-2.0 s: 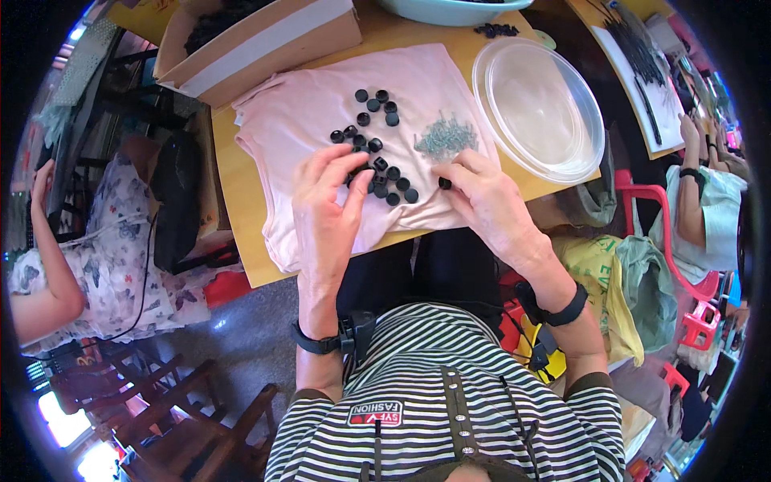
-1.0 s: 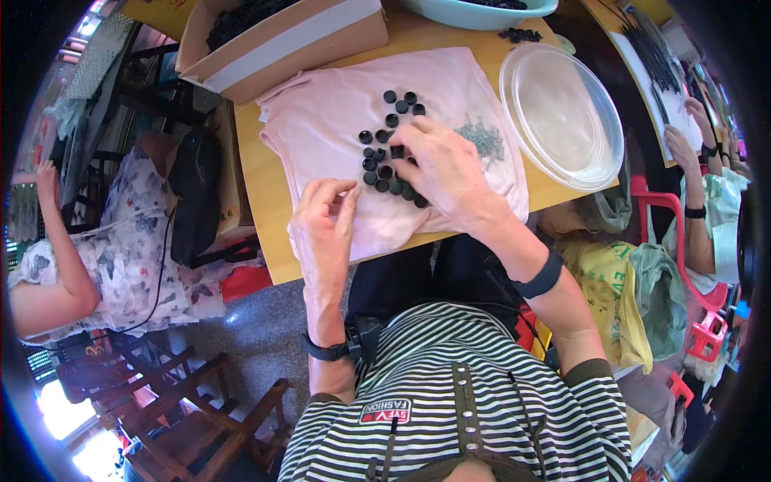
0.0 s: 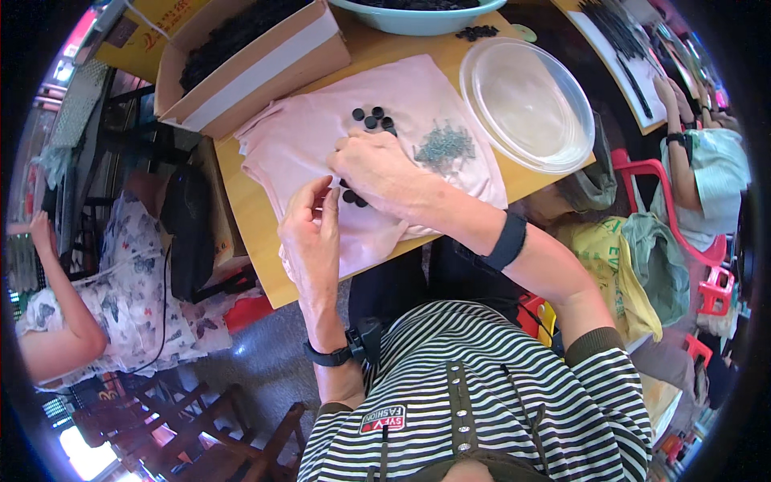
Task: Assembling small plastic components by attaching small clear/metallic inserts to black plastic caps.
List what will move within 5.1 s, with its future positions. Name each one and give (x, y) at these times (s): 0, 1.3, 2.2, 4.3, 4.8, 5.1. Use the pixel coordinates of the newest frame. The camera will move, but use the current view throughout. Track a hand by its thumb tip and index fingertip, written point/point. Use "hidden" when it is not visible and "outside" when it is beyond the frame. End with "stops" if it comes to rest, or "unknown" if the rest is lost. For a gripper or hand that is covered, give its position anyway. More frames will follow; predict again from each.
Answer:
black plastic plug piece: hidden (467, 181) (445, 201) (457, 195) (451, 199) (443, 200)
left hand: (333, 193)/(325, 180) (433, 176)/(429, 164) (429, 212)/(426, 197) (422, 222)/(420, 195) (423, 226)/(413, 198) (417, 227)/(407, 201)
right hand: (353, 177)/(352, 174) (479, 189)/(467, 173) (464, 203)/(444, 192) (470, 202)/(452, 183) (468, 204)/(450, 188) (457, 211)/(448, 191)

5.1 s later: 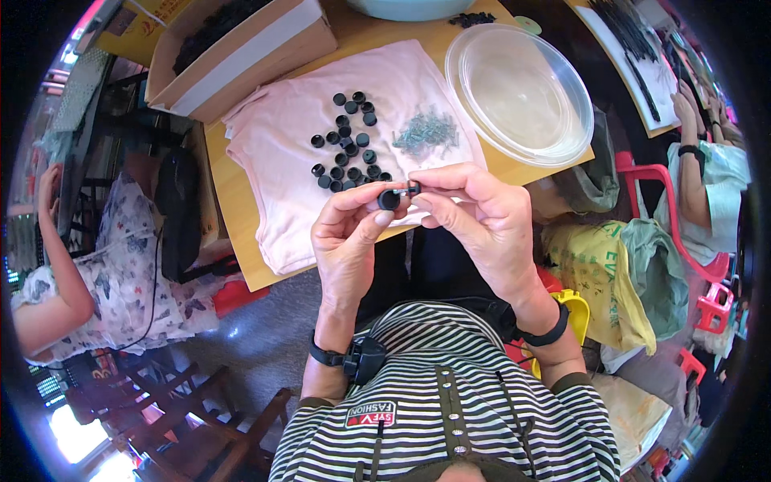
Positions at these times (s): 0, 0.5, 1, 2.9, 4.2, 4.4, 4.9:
black plastic plug piece: (413, 188) (406, 194) (407, 193) (402, 141) (408, 156) (414, 160) (429, 92)
black plastic cap: (389, 200) (392, 197) (400, 196) (401, 149) (405, 159) (411, 164) (426, 94)
left hand: (389, 216)/(379, 188) (390, 216)/(377, 189) (396, 214)/(390, 189) (397, 165)/(386, 148) (391, 172)/(392, 158) (394, 174)/(395, 164) (368, 153)/(385, 134)
right hand: (428, 200)/(420, 178) (418, 206)/(410, 182) (427, 206)/(418, 181) (416, 160)/(410, 133) (421, 172)/(426, 155) (423, 177)/(428, 156) (440, 110)/(448, 95)

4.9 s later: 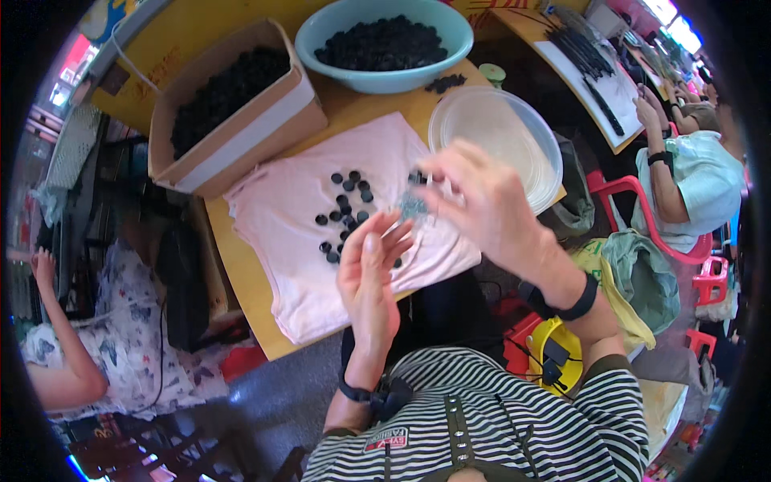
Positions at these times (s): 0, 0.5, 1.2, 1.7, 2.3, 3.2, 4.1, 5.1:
clear plastic bag of black parts: hidden hidden (471, 241) (450, 255) (484, 239) (519, 323) (442, 260) (313, 154)
left hand: (369, 235)/(381, 215) (393, 268)/(401, 259) (499, 274)/(495, 261) (488, 241)/(460, 233) (472, 239)/(472, 230) (536, 310)/(551, 283) (227, 240)/(251, 124) (270, 132)/(266, 122)
right hand: (429, 192)/(435, 177) (467, 17)/(474, 22) (487, 250)/(487, 250) (449, 239)/(441, 234) (471, 240)/(472, 238) (509, 320)/(509, 310) (387, 271)/(367, 221) (310, 254)/(308, 244)

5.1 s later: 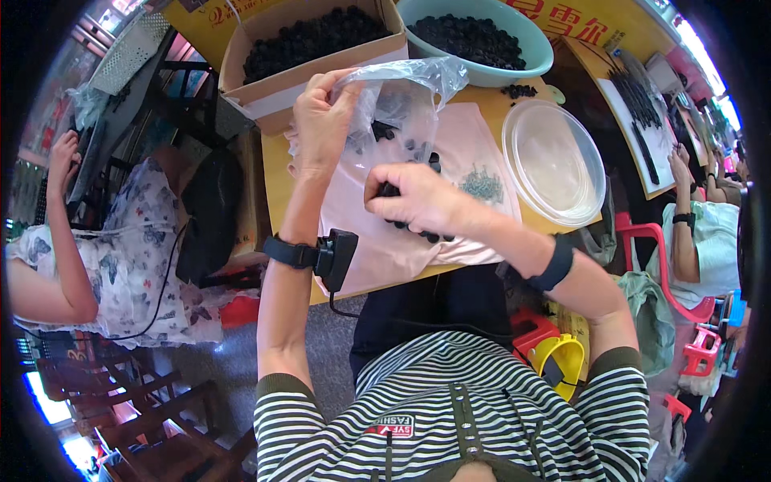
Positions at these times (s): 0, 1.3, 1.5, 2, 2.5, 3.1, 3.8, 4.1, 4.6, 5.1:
clear plastic bag of black parts: (395, 114) (393, 117) (388, 102) (644, 178) (587, 280) (501, 256) hidden hidden hidden hidden
handful of black plastic parts: (389, 195) (381, 231) (385, 225) stops
left hand: (361, 82)/(358, 73) (345, 104)/(346, 93) (332, 69)/(341, 52) (604, 325)/(686, 251) outside/(633, 465) (595, 475)/(626, 445) outside/(539, 466) unknown
right hand: (370, 204)/(370, 195) (386, 220)/(373, 204) (409, 178)/(409, 144) (610, 191)/(636, 178) (606, 287)/(601, 275) (507, 249)/(504, 245) (658, 345)/(677, 248) (664, 282)/(699, 263) (689, 400)/(674, 410) (655, 382)/(644, 378)

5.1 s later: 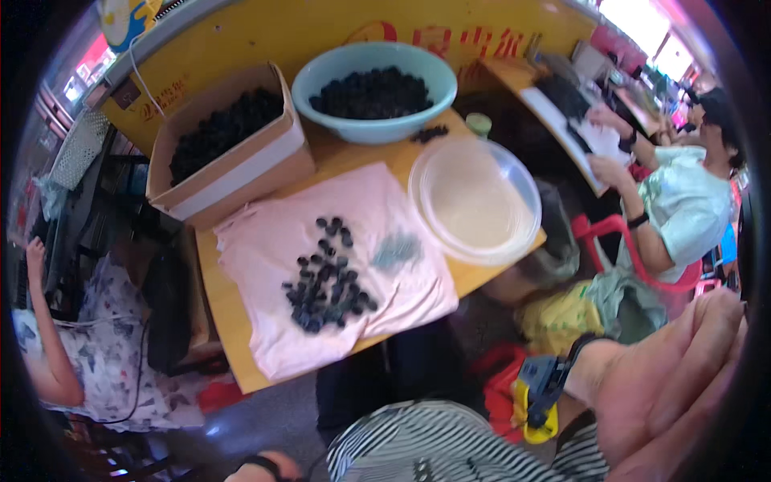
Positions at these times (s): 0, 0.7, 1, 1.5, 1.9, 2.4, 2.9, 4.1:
black plastic plug piece: hidden hidden hidden (299, 275) (368, 305) (390, 300) (412, 287) (399, 281)
right hand: (598, 456)/(586, 447) (426, 283)/(399, 242) (375, 289)/(354, 270) (392, 292)/(387, 275) (399, 290)/(394, 277) (407, 294)/(389, 295) (418, 296)/(420, 285) (415, 281)/(398, 274)

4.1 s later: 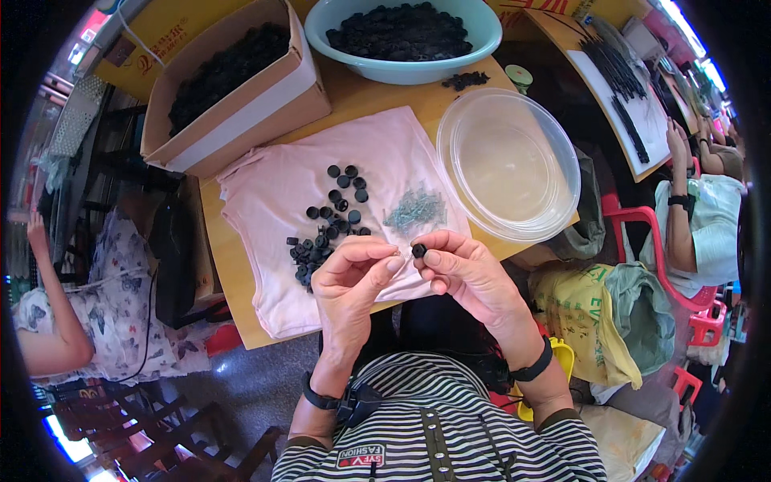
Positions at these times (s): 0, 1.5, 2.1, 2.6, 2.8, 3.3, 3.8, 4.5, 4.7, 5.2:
black plastic plug piece: (418, 251) (403, 245) (414, 262) (417, 267) (422, 261) (409, 273) (400, 270) stops
small metal spring: (401, 253) hidden (403, 267) (409, 273) (410, 264) (398, 276) hidden hidden hidden hidden
black plastic cap: hidden (325, 219) (389, 265) (394, 270) (395, 272) (385, 275) (388, 275) (390, 276) (390, 273) (397, 272)
left hand: (393, 263)/(388, 250) (324, 228)/(317, 212) (392, 280)/(385, 245) (390, 287)/(384, 260) (389, 289)/(383, 261) (382, 289)/(370, 268) (385, 291)/(378, 270) (387, 290)/(380, 271) (389, 288)/(381, 269) (396, 284)/(389, 272)
right hand: (435, 254)/(419, 243) (415, 248)/(405, 238) (428, 269)/(416, 249) (435, 271)/(418, 254) (439, 265)/(422, 251) (416, 279)/(411, 267) (404, 281)/(409, 267) (411, 283)/(405, 260) (409, 287)/(401, 261) (408, 279)/(406, 259)

